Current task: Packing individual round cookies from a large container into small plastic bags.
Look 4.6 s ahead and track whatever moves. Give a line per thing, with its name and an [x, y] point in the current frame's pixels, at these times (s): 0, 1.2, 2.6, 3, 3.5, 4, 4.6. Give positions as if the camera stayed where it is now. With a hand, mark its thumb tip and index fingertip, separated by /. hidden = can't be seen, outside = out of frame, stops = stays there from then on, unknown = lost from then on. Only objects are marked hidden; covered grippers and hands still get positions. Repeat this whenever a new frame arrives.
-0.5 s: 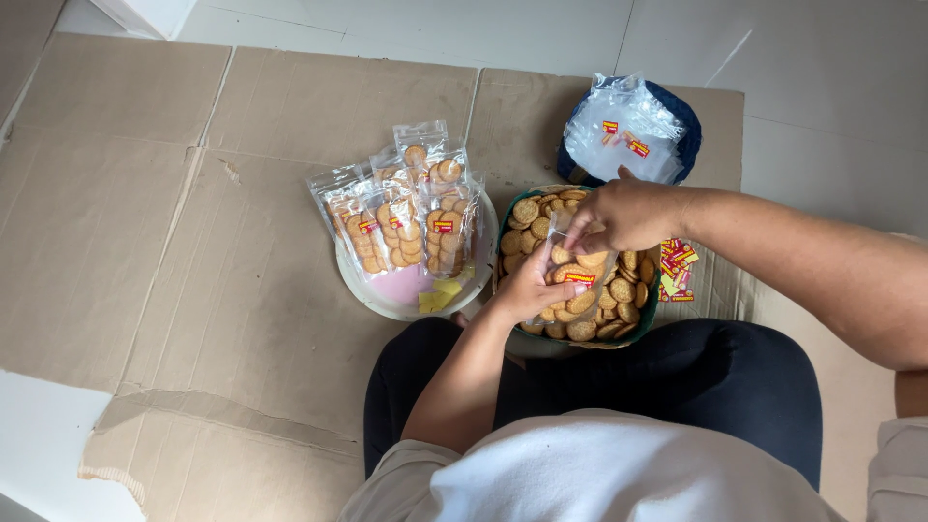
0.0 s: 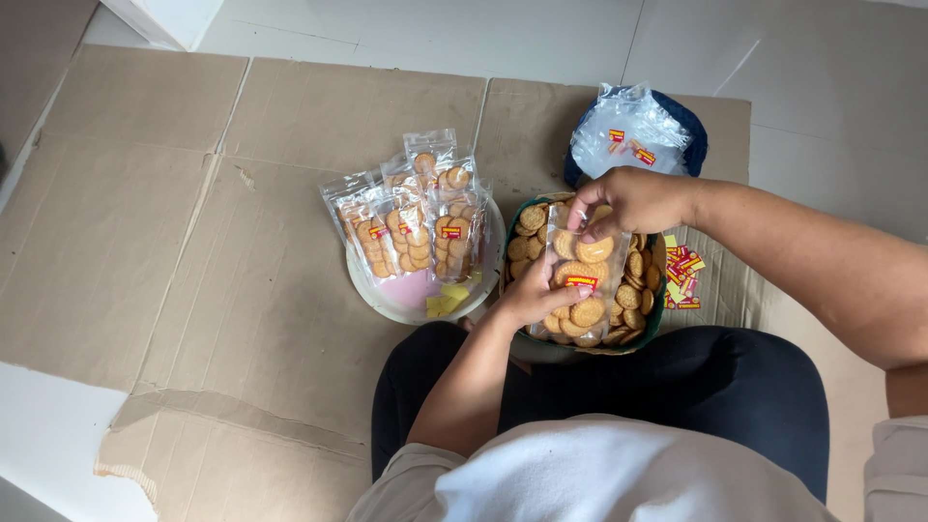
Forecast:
clear zip bag of cookies with red label: [581, 276] [595, 260] [582, 237] [590, 246] [594, 251] [602, 263] [600, 267]
round golden cookie: [593, 246] [594, 242] [572, 217] [587, 222] [594, 235] [598, 245] [587, 254]
left hand: [589, 299]/[584, 254] [607, 280]/[599, 240] [571, 254]/[575, 229] [576, 276]/[585, 222] [588, 274]/[586, 224] [595, 281]/[597, 235] [604, 292]/[597, 240]
right hand: [591, 245]/[578, 232] [590, 236]/[587, 216] [618, 280]/[623, 264] [652, 164]/[645, 124] [624, 238]/[608, 220] [623, 239]/[583, 227] [608, 244]/[597, 229]

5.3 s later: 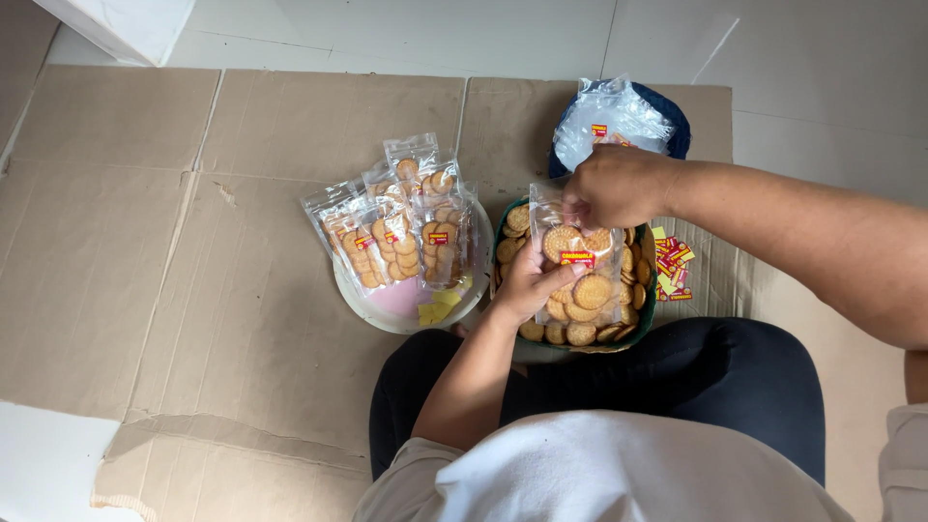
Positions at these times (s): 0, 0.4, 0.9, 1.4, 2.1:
clear zip bag of cookies with red label: [577, 257] [527, 226] [525, 225] [548, 239] [564, 255]
round golden cookie: [564, 244] [514, 222] [511, 223] [532, 237] [547, 250]
round golden cookie: hidden hidden hidden [613, 199] [572, 228]
left hand: [587, 271]/[575, 237] [531, 235]/[525, 206] [532, 237]/[518, 206] [552, 259]/[543, 213] [566, 277]/[562, 239]
right hand: [585, 232]/[579, 222] [546, 145]/[545, 120] [609, 295]/[598, 279] [622, 206]/[612, 186] [590, 218]/[580, 214]

